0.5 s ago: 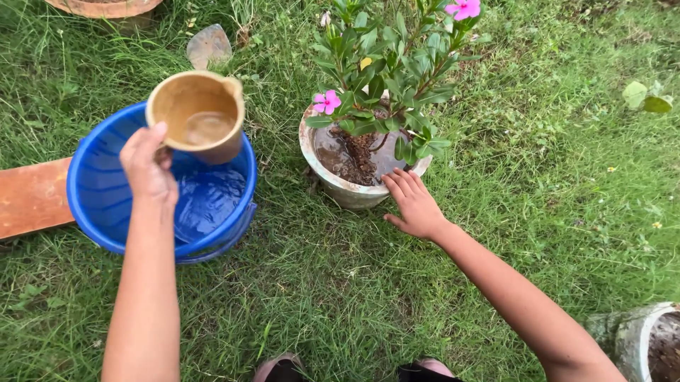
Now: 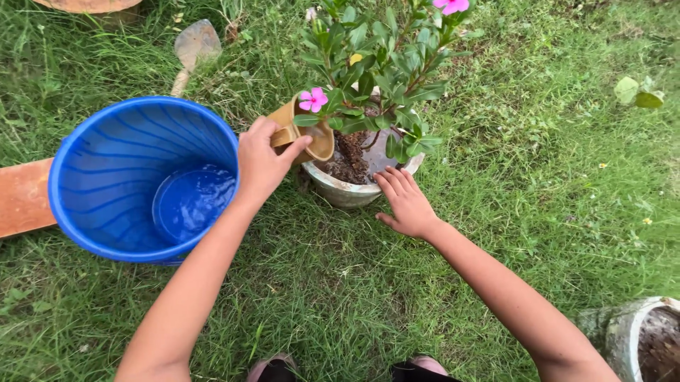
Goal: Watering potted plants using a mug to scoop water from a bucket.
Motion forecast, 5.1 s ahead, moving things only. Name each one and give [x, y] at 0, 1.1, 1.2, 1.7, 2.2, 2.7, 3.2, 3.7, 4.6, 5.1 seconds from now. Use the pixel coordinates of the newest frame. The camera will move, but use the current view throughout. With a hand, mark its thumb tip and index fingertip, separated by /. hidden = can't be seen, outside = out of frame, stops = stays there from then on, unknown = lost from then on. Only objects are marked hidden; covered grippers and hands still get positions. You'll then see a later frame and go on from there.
tan plastic mug: [303, 133] [292, 69] [293, 67] [298, 67] [302, 67] [314, 53] [304, 93] [269, 135] [235, 188] [267, 195]
blue plastic bucket: [147, 180] [147, 180] [147, 180] [147, 180] [147, 180] [147, 180] [147, 180] [147, 180] [147, 180] [213, 203]
left hand: [308, 140]/[279, 141] [293, 71]/[292, 69] [304, 80]/[298, 60] [307, 82]/[309, 74] [316, 90]/[313, 82] [329, 85]/[334, 69] [311, 90]/[304, 82] [236, 137]/[232, 148] [203, 255]/[192, 248] [186, 242]/[155, 232]
right hand: [377, 216]/[377, 173] [375, 218]/[373, 166] [374, 218]/[373, 167] [373, 225]/[375, 171] [374, 225]/[375, 172] [373, 222]/[375, 168] [371, 225]/[374, 172] [367, 222]/[366, 173] [265, 202]/[261, 185] [294, 204]/[297, 191]

